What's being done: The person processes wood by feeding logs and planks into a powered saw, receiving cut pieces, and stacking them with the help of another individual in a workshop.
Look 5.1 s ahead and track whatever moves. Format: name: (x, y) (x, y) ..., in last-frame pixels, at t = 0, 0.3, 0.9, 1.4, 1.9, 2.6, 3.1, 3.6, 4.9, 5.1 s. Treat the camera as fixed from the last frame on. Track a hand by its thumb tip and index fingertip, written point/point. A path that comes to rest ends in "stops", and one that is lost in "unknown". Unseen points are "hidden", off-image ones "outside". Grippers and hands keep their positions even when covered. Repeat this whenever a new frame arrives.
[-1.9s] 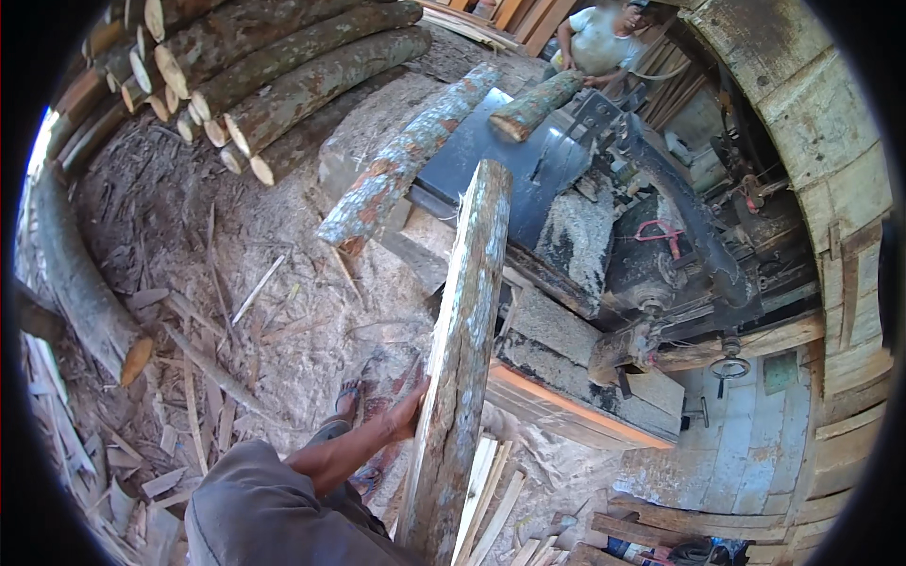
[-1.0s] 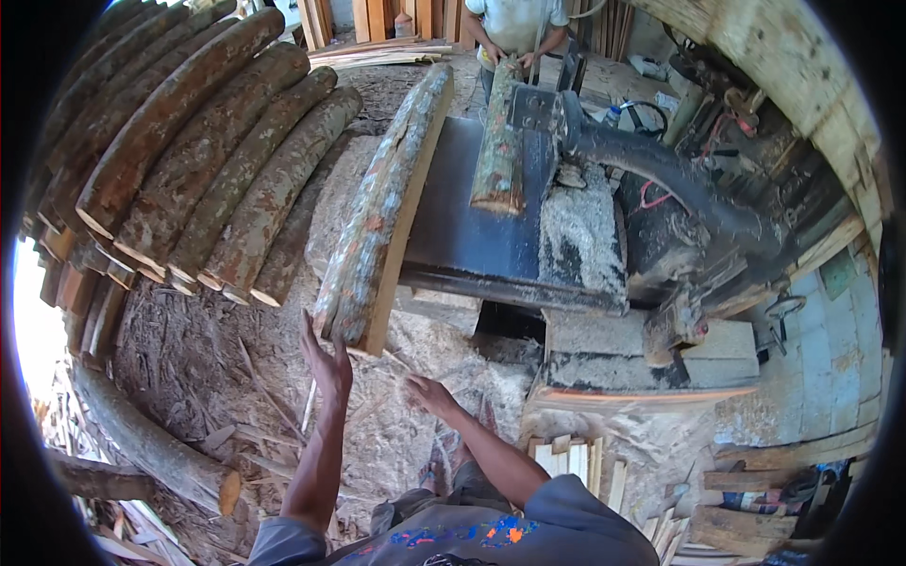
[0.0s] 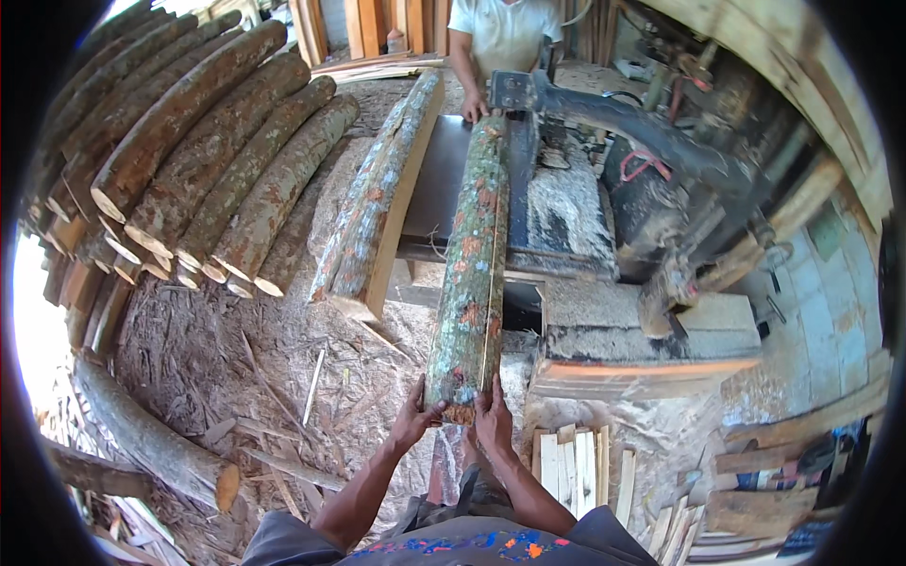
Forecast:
green log with orange bark patches: (474, 262) (464, 424) (468, 236) (499, 182) (524, 141) (509, 200) (490, 415) (427, 508) hidden hidden
thin bark-edged offcut: hidden hidden (519, 380) outside hidden hidden hidden hidden hidden hidden
left hand: (443, 404)/(422, 377) (424, 497)/(403, 463) (446, 324)/(437, 305) (539, 565)/(536, 564) (472, 366)/(429, 329) (480, 312)/(481, 320) (460, 468)/(465, 466) outside outside outside
right hand: (476, 396)/(498, 375) (462, 488)/(486, 469) outside outside (516, 453)/(531, 440) (512, 305)/(521, 306) (502, 462)/(511, 445) (453, 565)/(467, 547) outside outside/(429, 559)

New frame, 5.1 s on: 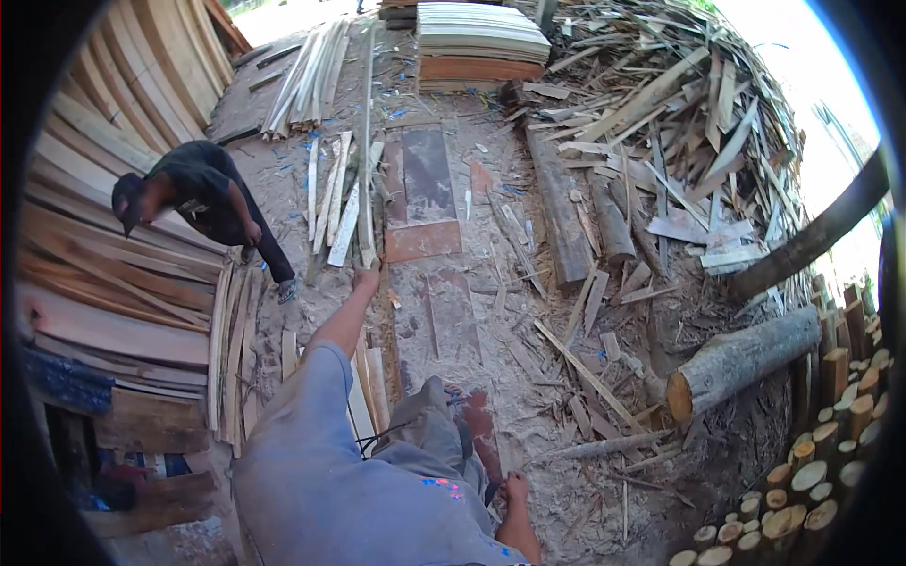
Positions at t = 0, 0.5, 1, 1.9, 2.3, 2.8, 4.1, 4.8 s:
pale sawn board: hidden hidden hidden hidden hidden hidden (398, 512) outside
left hand: (359, 274)/(348, 277) (519, 487)/(515, 482) (614, 565)/(615, 559) outside outside outside (581, 459)/(593, 466) (595, 513)/(628, 510)
right hand: (502, 470)/(504, 471) outside outside outside outside outside (387, 429)/(365, 425) outside

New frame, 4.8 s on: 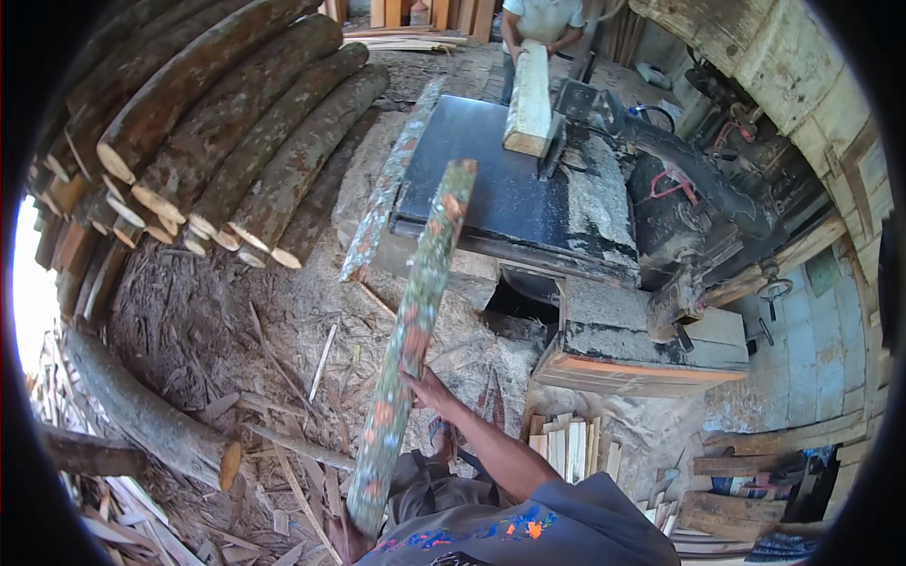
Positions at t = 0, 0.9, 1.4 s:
squared log with pale mottled bark: (531, 96) (529, 186) (524, 255)
green log with orange bark patches: (415, 333) (426, 180) (426, 180)
left hand: (381, 530)/(340, 500) (513, 255)/(487, 238) (491, 370)/(468, 335)
right hand: (405, 384)/(408, 376) (545, 265)/(548, 266) (529, 378)/(534, 366)

